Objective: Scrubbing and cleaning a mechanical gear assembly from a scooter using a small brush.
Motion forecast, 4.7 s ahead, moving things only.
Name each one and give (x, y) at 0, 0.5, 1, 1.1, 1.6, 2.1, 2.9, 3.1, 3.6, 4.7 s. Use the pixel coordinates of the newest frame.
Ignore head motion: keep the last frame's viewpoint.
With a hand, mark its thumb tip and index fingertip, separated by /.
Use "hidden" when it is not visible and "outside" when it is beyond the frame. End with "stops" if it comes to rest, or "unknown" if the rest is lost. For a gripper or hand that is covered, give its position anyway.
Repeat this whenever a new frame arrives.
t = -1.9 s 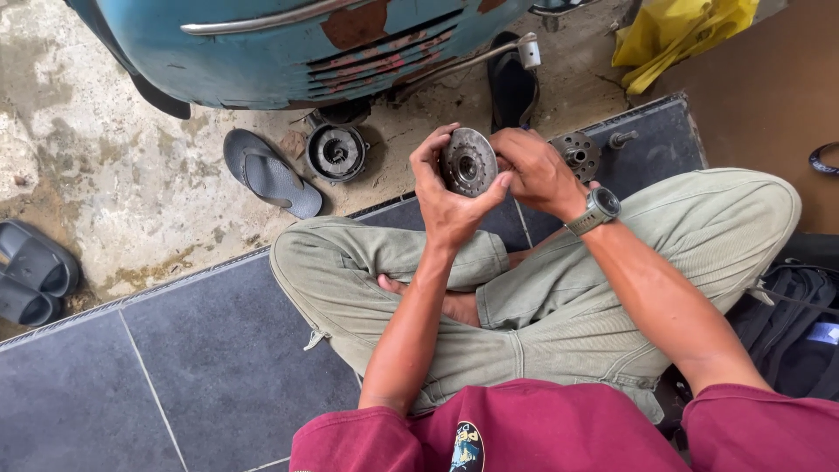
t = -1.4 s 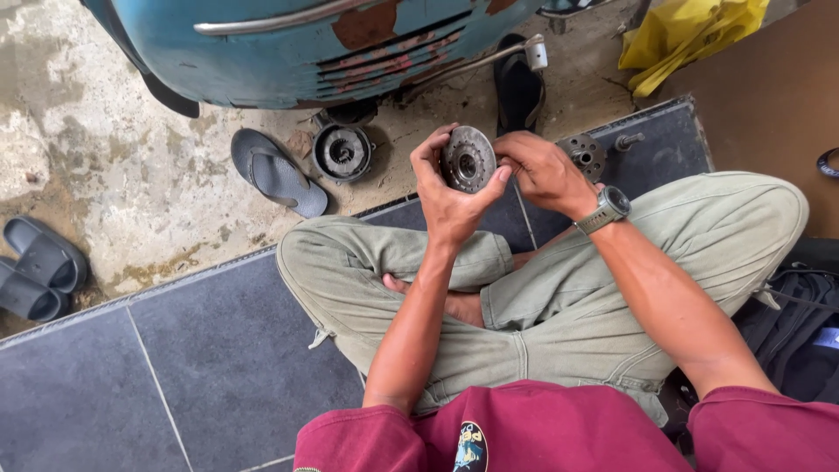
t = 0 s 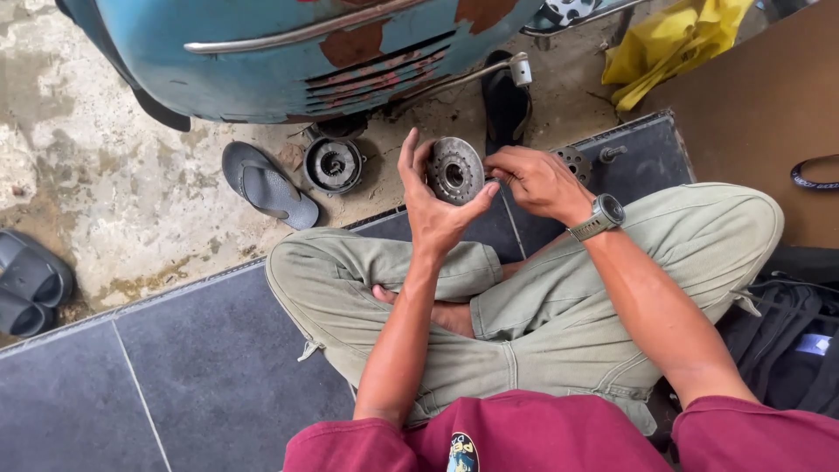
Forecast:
left hand: (496, 190)/(410, 133) (497, 189)/(414, 133) (496, 187)/(414, 137) (493, 184)/(411, 137) (506, 191)/(426, 135) (494, 191)/(433, 130) (501, 193)/(442, 142) (504, 197)/(444, 141) (493, 182)/(427, 134) (491, 174)/(438, 140)

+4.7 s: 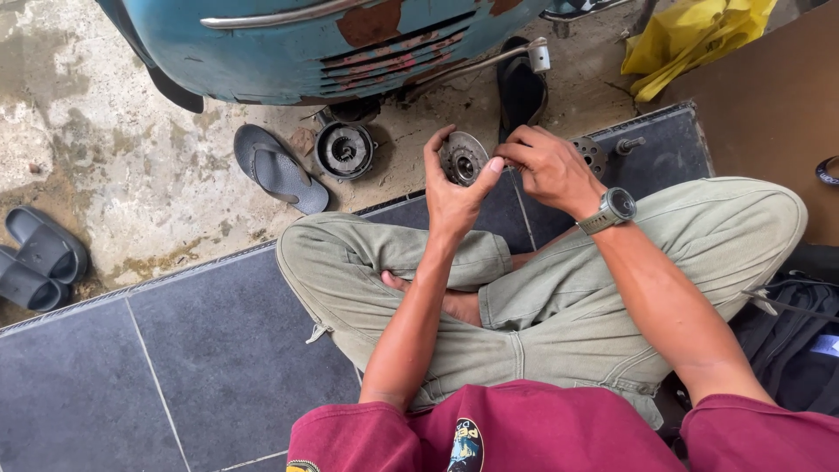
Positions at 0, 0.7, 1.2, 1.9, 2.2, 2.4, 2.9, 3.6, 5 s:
left hand: (505, 165)/(452, 128) (508, 169)/(453, 144) (500, 163)/(450, 149) (513, 175)/(459, 127) (516, 180)/(459, 130) (518, 179)/(458, 141) (515, 177)/(457, 127) (510, 168)/(451, 132) (525, 181)/(462, 119)

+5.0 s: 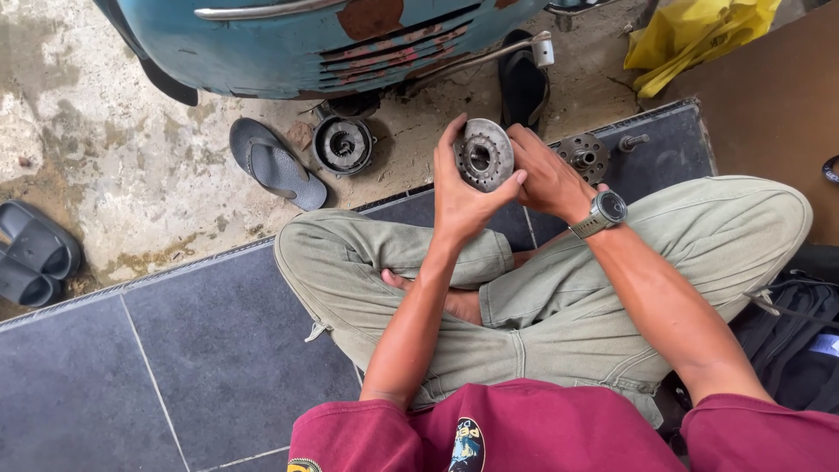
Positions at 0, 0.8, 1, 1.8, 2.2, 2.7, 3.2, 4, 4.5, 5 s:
round metal clutch gear: (482, 155) (494, 159) (509, 172) (524, 197) (517, 193) (496, 189) (488, 183) (475, 159) (446, 153) (458, 149)
small blue-handled toothbrush: hidden hidden hidden (534, 134) (535, 119) (520, 158) (514, 158) (512, 154) (528, 128) (516, 148)
left hand: (527, 176)/(464, 112) (542, 180)/(468, 109) (547, 197)/(486, 122) (547, 216)/(518, 146) (544, 218)/(511, 143) (531, 220)/(487, 137) (527, 222)/(483, 132) (513, 189)/(464, 120) (427, 167)/(450, 114) (459, 179)/(450, 113)
right hand: (508, 153)/(500, 157) (499, 160)/(493, 154) (510, 157)/(502, 150) (518, 141)/(523, 133) (511, 149)/(519, 144) (509, 145)/(524, 144) (506, 145)/(521, 142) (508, 145)/(525, 144) (520, 131)/(540, 127) (516, 141)/(510, 120)

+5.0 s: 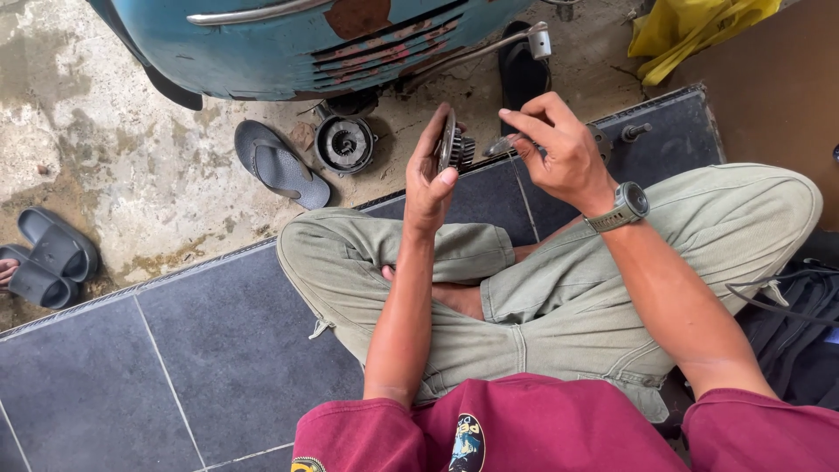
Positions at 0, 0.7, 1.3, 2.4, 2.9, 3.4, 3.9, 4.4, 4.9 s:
round metal clutch gear: (454, 146) (456, 142) (467, 149) (446, 144) (450, 145) (455, 149) (458, 147) (479, 147) (479, 145)
small blue-handled toothbrush: (511, 143) (517, 124) (538, 106) (502, 132) (498, 134) (500, 135) (500, 144) (504, 128) (495, 128)
left hand: (455, 176)/(446, 110) (463, 176)/(445, 103) (485, 193)/(445, 97) (449, 165)/(425, 118) (465, 169)/(426, 121) (479, 182)/(433, 117) (483, 181)/(447, 116) (497, 188)/(466, 119) (482, 150)/(455, 106)
right hand: (512, 136)/(504, 115) (523, 117)/(516, 101) (521, 107)/(518, 92) (496, 144)/(492, 124) (513, 147)/(506, 130) (516, 146)/(509, 134) (521, 153)/(510, 142) (505, 151)/(503, 150) (500, 150)/(502, 155)

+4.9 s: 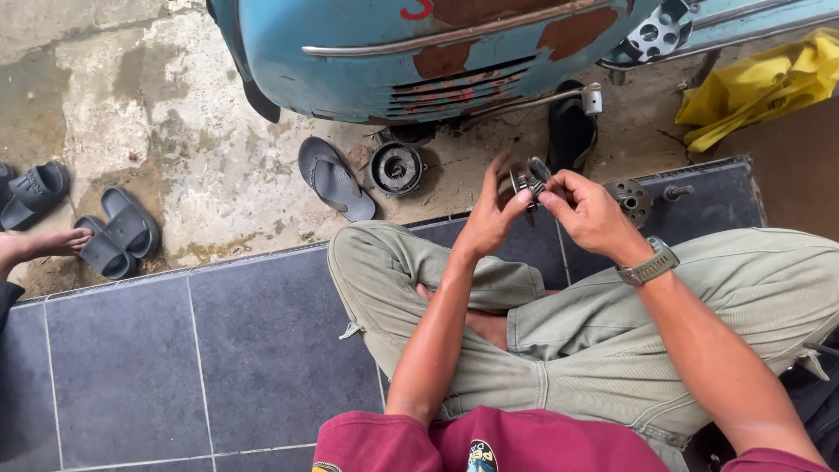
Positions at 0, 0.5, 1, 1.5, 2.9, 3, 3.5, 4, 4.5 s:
round metal clutch gear: (526, 187) (527, 192) (505, 179) (504, 178) (500, 184) stops
small blue-handled toothbrush: (543, 174) (544, 184) (534, 182) (546, 173) (541, 184) (538, 189) (548, 180) (547, 172) (524, 194)
left hand: (529, 192)/(507, 150) (528, 195)/(515, 155) (511, 182)/(482, 161) (516, 195)/(490, 155) (523, 216)/(484, 154) (526, 217)/(486, 154) (515, 216)/(483, 151) (511, 218)/(483, 155) (508, 219)/(484, 157)
right hand: (546, 194)/(546, 199) (545, 203)/(545, 203) (550, 202)/(536, 181) (559, 196)/(553, 181) (557, 204)/(546, 192) (556, 207)/(541, 196) (557, 193)/(549, 189) (557, 196)/(546, 188) (546, 216)/(531, 208)

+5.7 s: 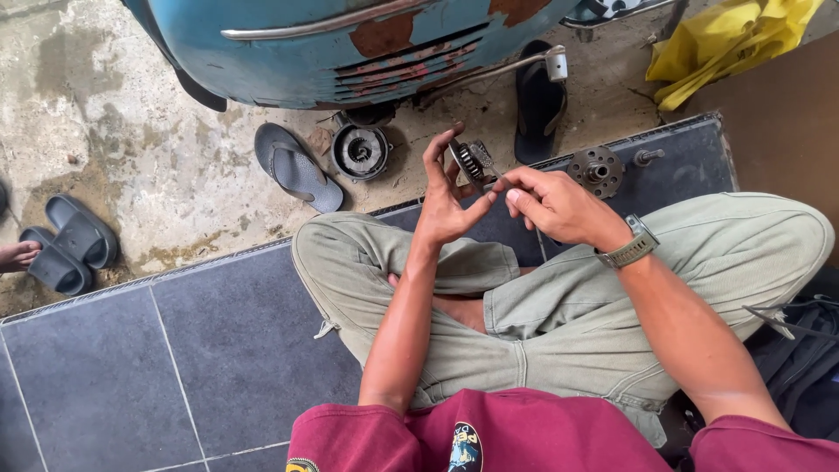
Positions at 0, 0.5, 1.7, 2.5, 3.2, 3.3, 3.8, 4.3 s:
round metal clutch gear: (469, 161) (472, 158) (471, 163) (485, 170) (467, 160) stops
small blue-handled toothbrush: (492, 170) (495, 172) (490, 165) (505, 147) (499, 167) (501, 164) (507, 178) (511, 161)
left hand: (497, 194)/(452, 133) (490, 187)/(461, 139) (494, 187)/(463, 148) (498, 193)/(472, 134) (499, 192)/(447, 128) (500, 194)/(447, 128) (502, 194)/(450, 127) (500, 190)/(457, 129)
right hand: (517, 192)/(500, 194) (523, 196)/(503, 191) (525, 187)/(508, 183) (507, 180)/(503, 180) (520, 191)/(507, 175) (521, 191)/(511, 180) (528, 180)/(518, 171) (536, 173)/(522, 170)

